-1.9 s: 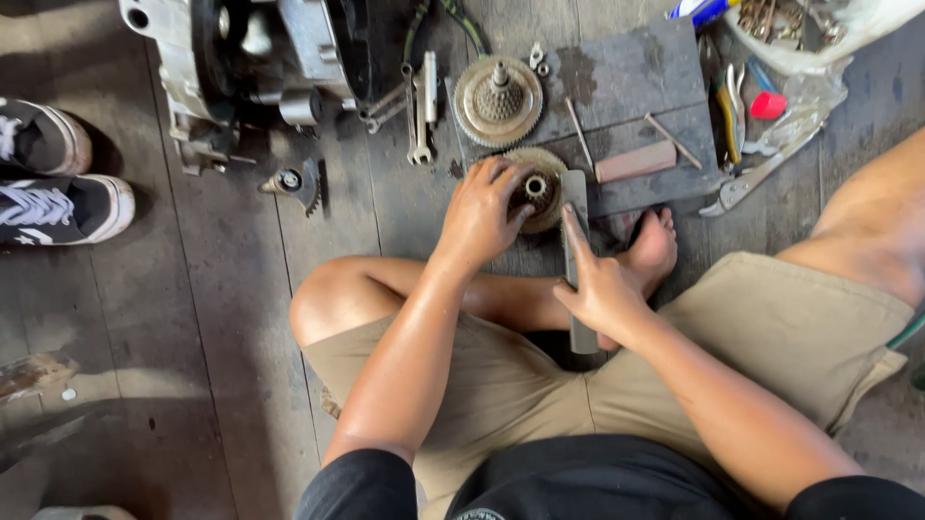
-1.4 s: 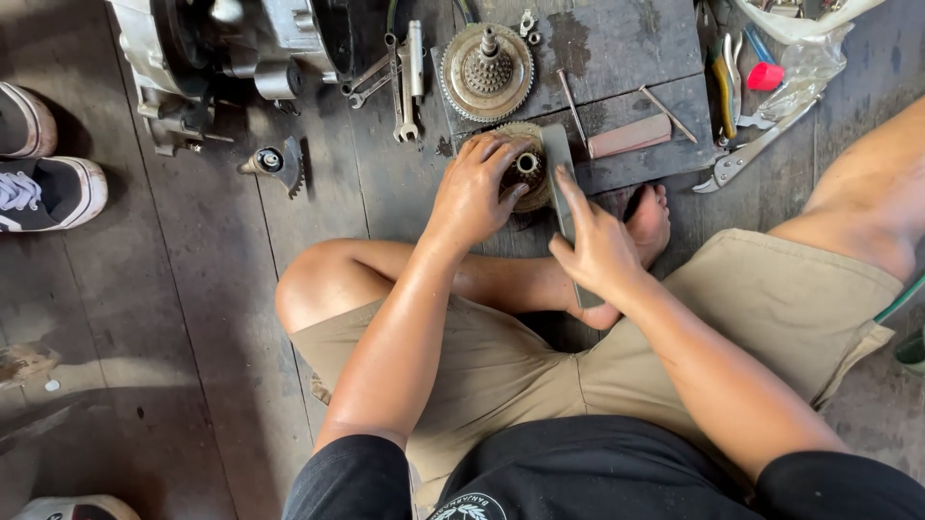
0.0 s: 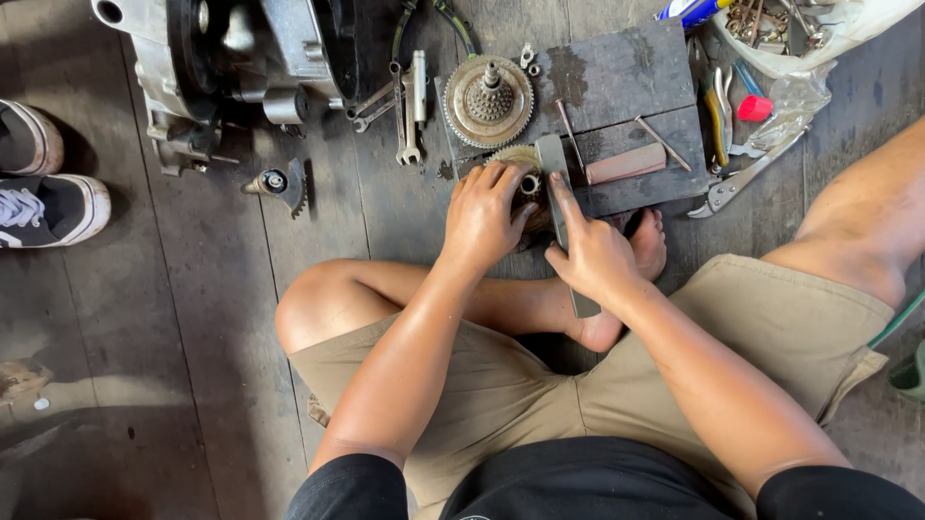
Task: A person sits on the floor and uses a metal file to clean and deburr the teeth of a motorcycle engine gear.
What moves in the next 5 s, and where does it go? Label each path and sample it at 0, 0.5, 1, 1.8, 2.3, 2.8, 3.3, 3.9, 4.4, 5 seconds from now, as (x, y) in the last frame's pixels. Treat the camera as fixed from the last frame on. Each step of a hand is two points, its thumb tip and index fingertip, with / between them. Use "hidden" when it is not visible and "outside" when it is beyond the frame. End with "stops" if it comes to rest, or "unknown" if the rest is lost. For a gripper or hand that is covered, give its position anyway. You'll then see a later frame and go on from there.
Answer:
flat grey metal file: (568, 227) (565, 206) (562, 216) (556, 254) (555, 260) (556, 250) (560, 250) (560, 258) (556, 257) (563, 234)
right hand: (562, 246)/(556, 174) (556, 229)/(552, 153) (547, 237)/(554, 165) (543, 277)/(550, 207) (544, 279)/(551, 213) (544, 270)/(554, 201) (544, 274)/(558, 201) (546, 280)/(560, 212) (540, 280)/(557, 210) (548, 252)/(560, 182)

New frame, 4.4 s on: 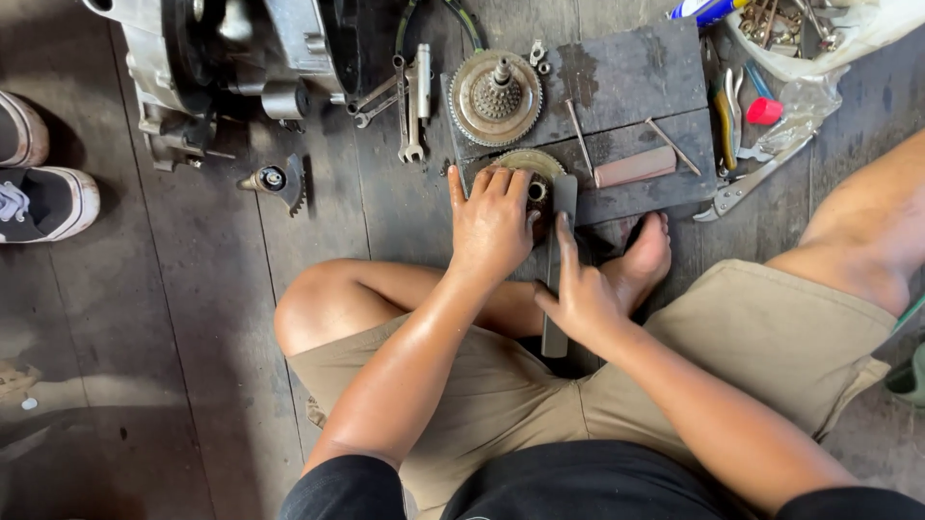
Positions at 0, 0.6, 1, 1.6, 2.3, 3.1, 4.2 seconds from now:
flat grey metal file: (559, 266) (567, 243) (564, 273) (572, 259) (578, 215) (583, 214) (569, 229)
right hand: (543, 288)/(562, 219) (551, 260)/(565, 191) (550, 287)/(566, 221) (556, 280)/(565, 210) (571, 236)/(556, 163) (580, 233)/(559, 161) (553, 247)/(573, 177)

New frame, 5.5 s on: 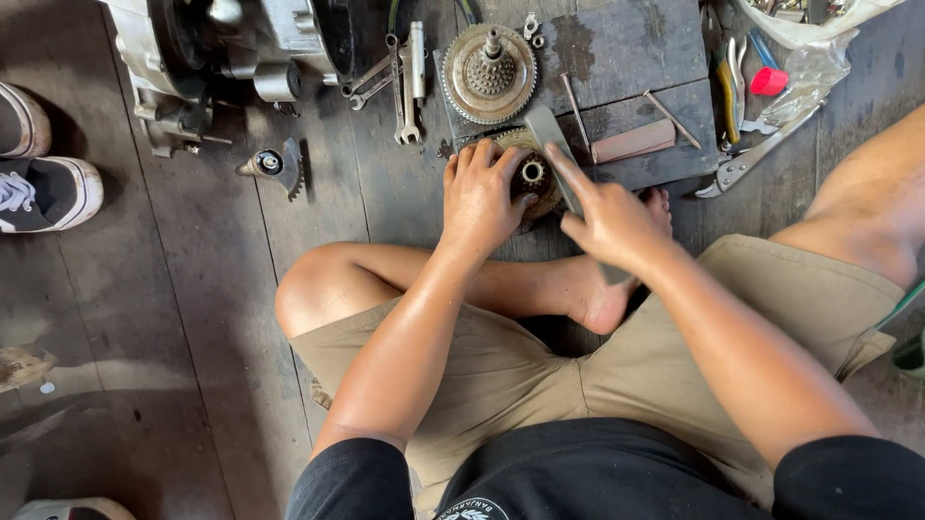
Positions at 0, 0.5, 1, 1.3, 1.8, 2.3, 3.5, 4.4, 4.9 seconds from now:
flat grey metal file: (578, 195) (569, 200) (565, 213) (562, 223) (565, 227) (597, 235) (575, 250) (563, 202) (567, 197)
right hand: (574, 219)/(551, 144) (560, 218)/(559, 141) (554, 233)/(553, 157) (550, 238)/(557, 170) (547, 247)/(557, 172) (586, 263)/(562, 184) (567, 273)/(564, 199) (552, 227)/(562, 143) (554, 221)/(566, 140)

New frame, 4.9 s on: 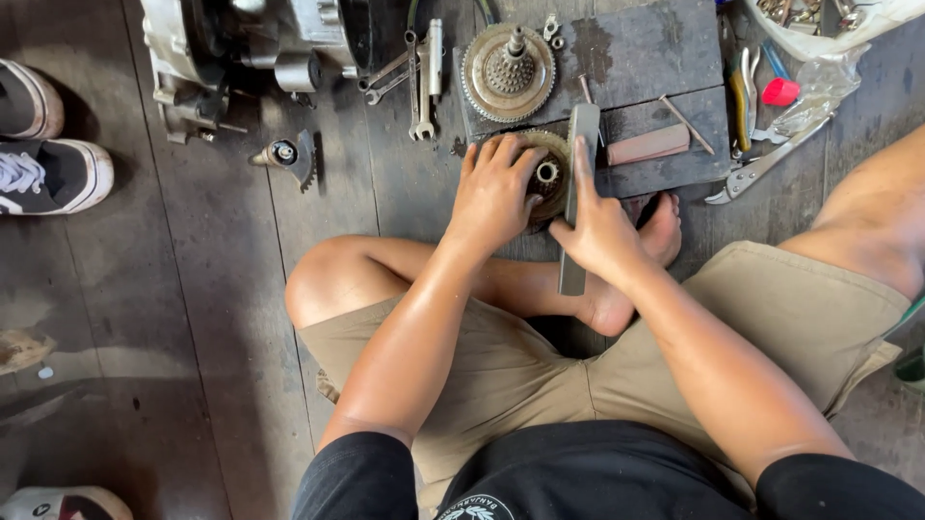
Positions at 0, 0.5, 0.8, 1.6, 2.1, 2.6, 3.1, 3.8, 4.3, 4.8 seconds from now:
flat grey metal file: (578, 199) (584, 207) (571, 242) (602, 196) (604, 206) (606, 216) (612, 233) (600, 199) (616, 240) (599, 223)
right hand: (564, 222)/(580, 141) (573, 226)/(586, 147) (555, 272)/(570, 190) (604, 226)/(566, 152) (607, 234)/(568, 161) (605, 246)/(572, 170) (609, 260)/(577, 181) (601, 223)/(579, 154) (611, 262)/(597, 190) (583, 243)/(584, 168)

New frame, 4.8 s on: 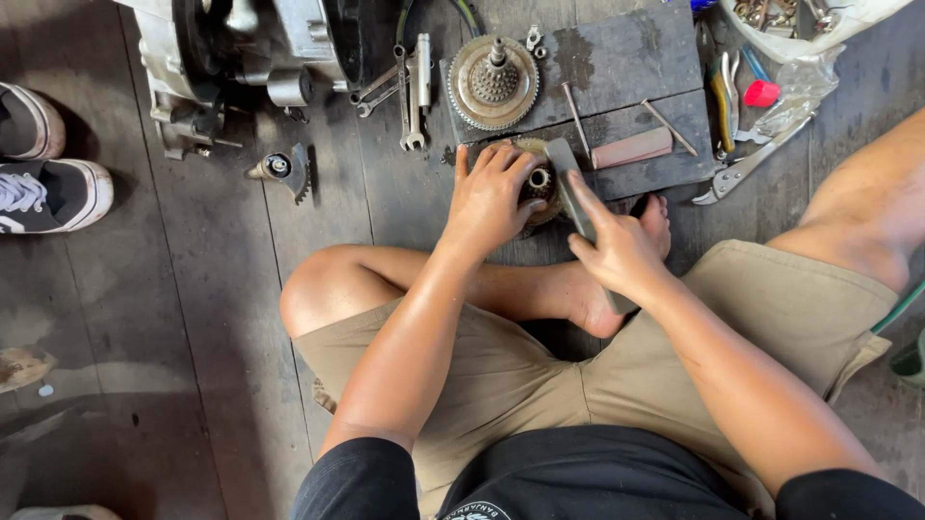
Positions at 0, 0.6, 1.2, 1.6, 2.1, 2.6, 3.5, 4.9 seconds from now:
flat grey metal file: (590, 225) (587, 203) (581, 204) (588, 238) (583, 246) (577, 250) (573, 194) (569, 250)
right hand: (575, 246)/(573, 172) (571, 213)/(578, 131) (564, 235)/(569, 139) (577, 266)/(579, 187) (570, 272)/(582, 191) (564, 275)/(575, 197) (556, 216)/(582, 132) (545, 270)/(573, 196)

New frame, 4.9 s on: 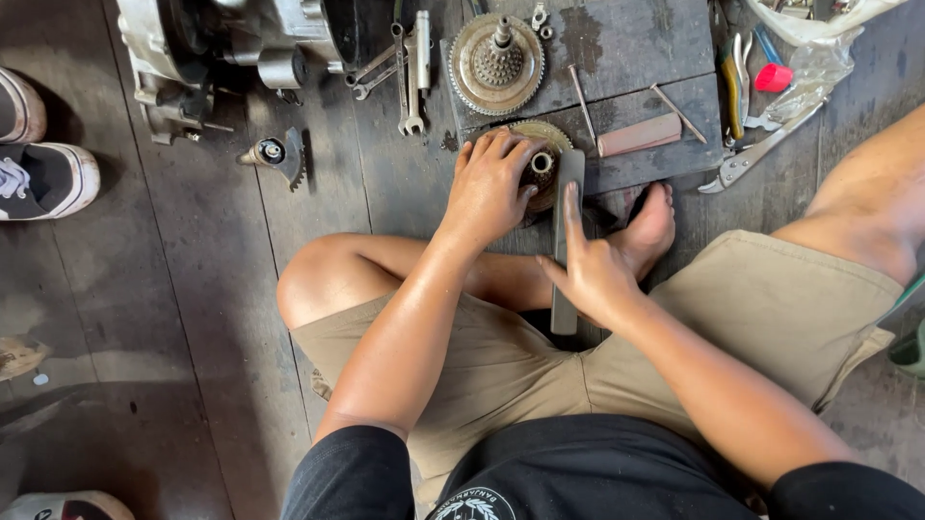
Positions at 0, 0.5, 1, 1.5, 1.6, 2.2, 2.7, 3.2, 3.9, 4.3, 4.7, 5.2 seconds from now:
flat grey metal file: (568, 241) (602, 221) (592, 190) (581, 179) (580, 188) (573, 218) (576, 220) (581, 203) (579, 242) (578, 219) (574, 187) (576, 198)
left hand: (532, 190)/(538, 144) (533, 193)/(540, 145) (535, 191)/(535, 143) (534, 189)/(538, 143) (532, 187)/(539, 142) (536, 192)/(539, 139) (537, 194)/(540, 137) (536, 192)/(543, 142) (533, 195)/(538, 146) (537, 191)/(535, 149) (533, 196)/(536, 143) (542, 191)/(522, 156)
right hand: (544, 262)/(573, 186) (592, 237)/(591, 150) (582, 209)/(568, 135) (574, 195)/(566, 120) (573, 205)/(572, 126) (554, 240)/(577, 163) (554, 243)/(578, 163) (564, 231)/(574, 148) (565, 266)/(576, 190) (559, 237)/(575, 162) (558, 207)/(571, 126) (555, 225)/(577, 137)

